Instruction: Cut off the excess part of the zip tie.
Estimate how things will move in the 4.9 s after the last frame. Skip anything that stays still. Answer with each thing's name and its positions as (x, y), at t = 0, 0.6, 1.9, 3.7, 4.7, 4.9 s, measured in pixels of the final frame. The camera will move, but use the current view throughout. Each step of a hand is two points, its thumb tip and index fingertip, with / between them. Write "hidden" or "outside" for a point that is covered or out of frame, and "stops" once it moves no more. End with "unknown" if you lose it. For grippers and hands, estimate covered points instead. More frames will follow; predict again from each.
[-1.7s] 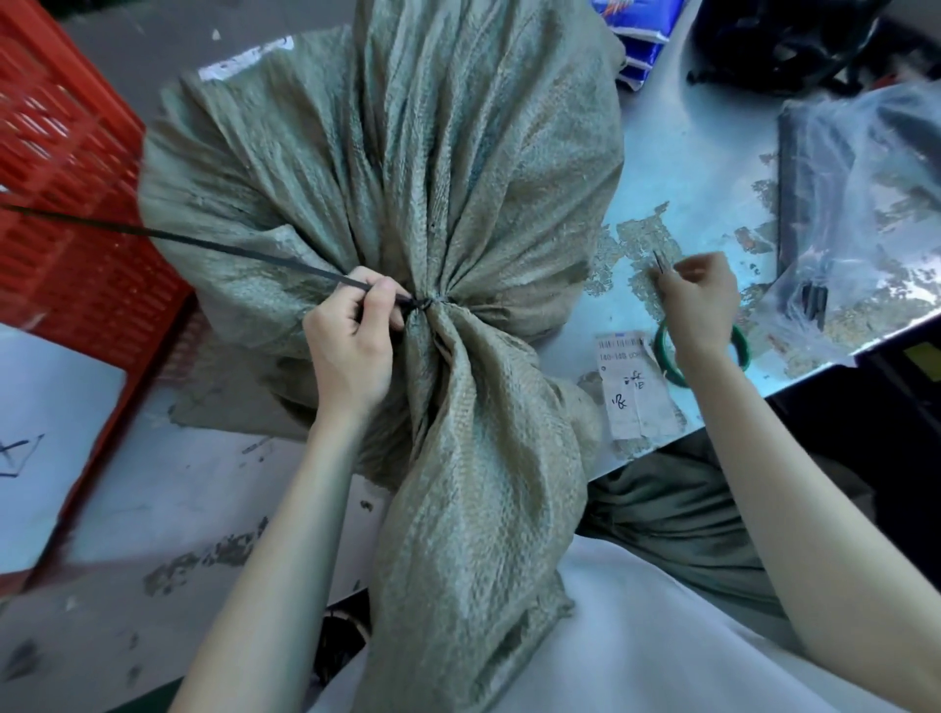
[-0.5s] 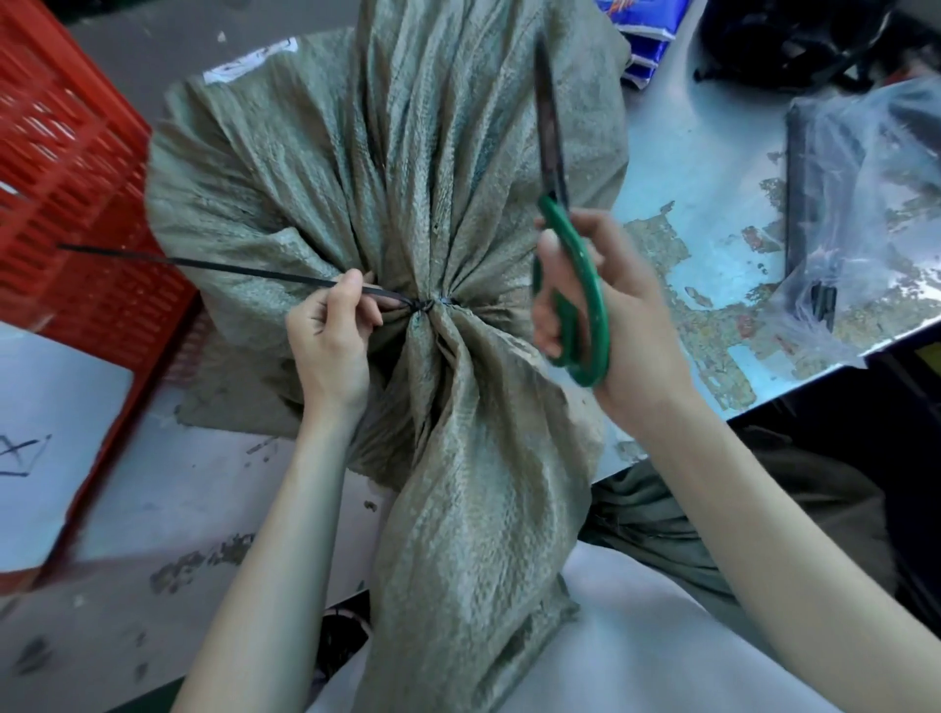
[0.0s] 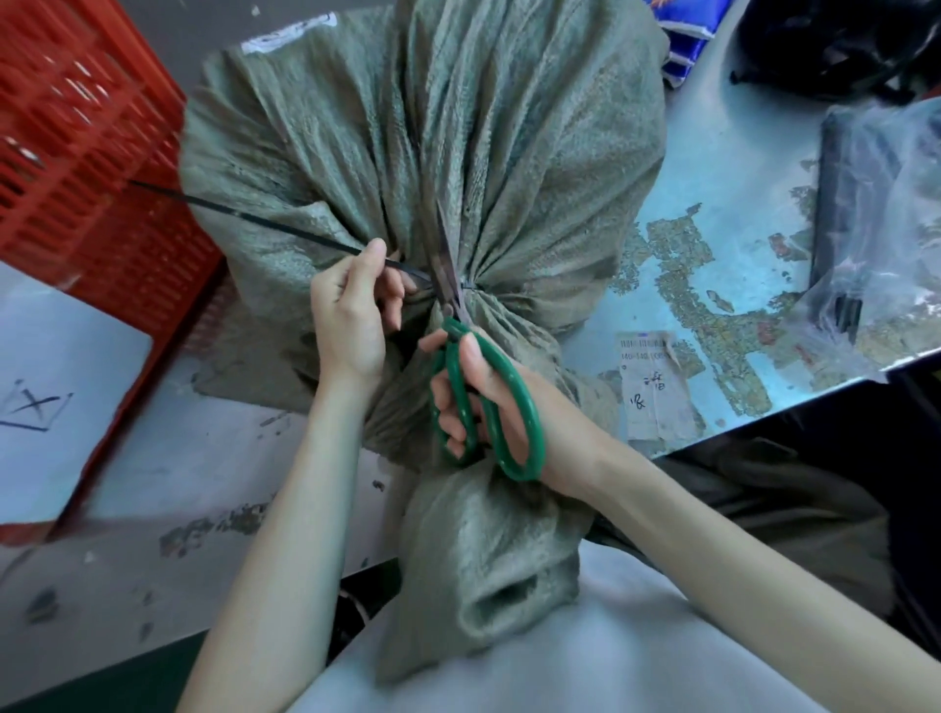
green-handled scissors: (465, 345) (503, 366) (456, 339) (460, 335) (594, 285) (690, 267)
black zip tie: (287, 229) (290, 223) (265, 325) (277, 366) (272, 383) (298, 377)
left hand: (376, 240)/(406, 292) (381, 242)/(404, 296) (378, 292)/(391, 340) (379, 304)/(406, 347) (376, 324)/(412, 380) (403, 325)/(444, 375)
right hand: (455, 342)/(416, 354) (506, 367)/(461, 390) (442, 329)/(423, 358) (455, 335)/(426, 368) (540, 301)/(521, 289) (631, 287)/(635, 266)

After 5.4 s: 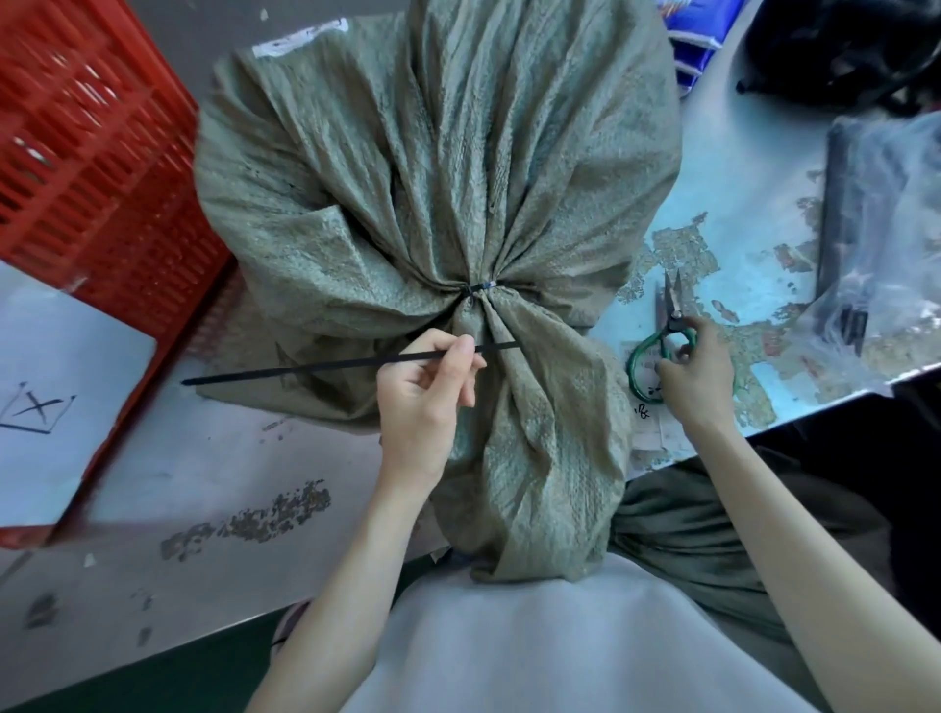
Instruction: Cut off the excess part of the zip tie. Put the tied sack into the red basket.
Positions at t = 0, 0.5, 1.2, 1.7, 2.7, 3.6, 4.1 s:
black zip tie: (353, 363) (375, 362) (294, 395) (151, 557) hidden hidden hidden
left hand: (464, 336)/(479, 372) (491, 339)/(491, 362) (203, 417)/(233, 414) (35, 620)/(60, 628) outside (108, 480)/(120, 456) (288, 326)/(265, 294)
right hand: (666, 366)/(677, 317) (570, 317)/(563, 312) (431, 335)/(403, 346) (272, 462)/(261, 476) (202, 537)/(187, 562) (205, 421)/(185, 425) (448, 263)/(432, 246)

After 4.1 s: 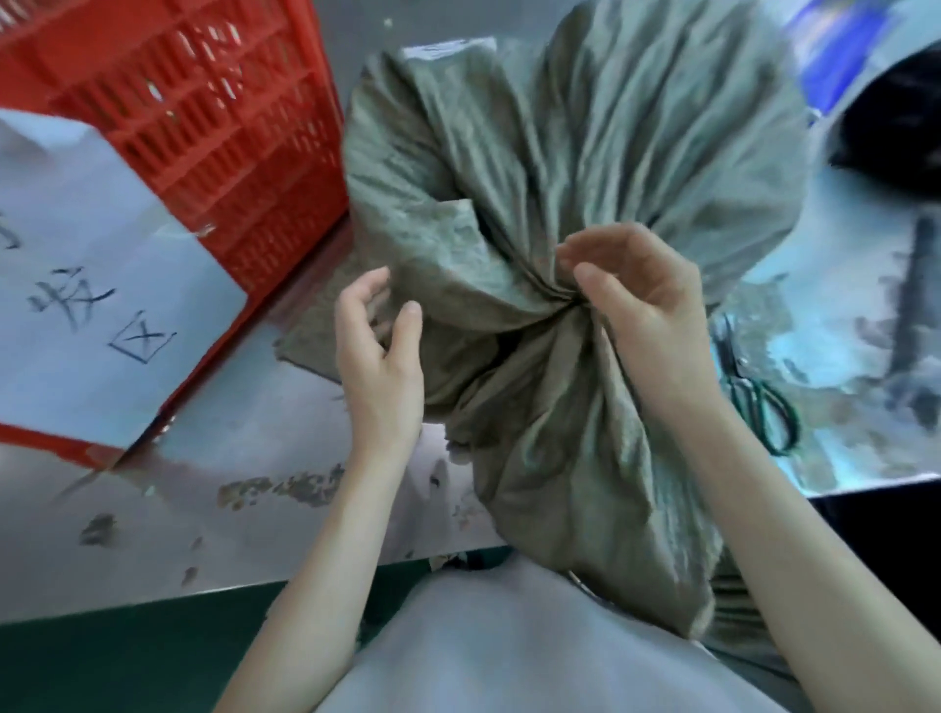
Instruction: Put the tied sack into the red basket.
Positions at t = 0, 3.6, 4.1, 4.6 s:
green woven sack: (566, 243) hidden hidden outside

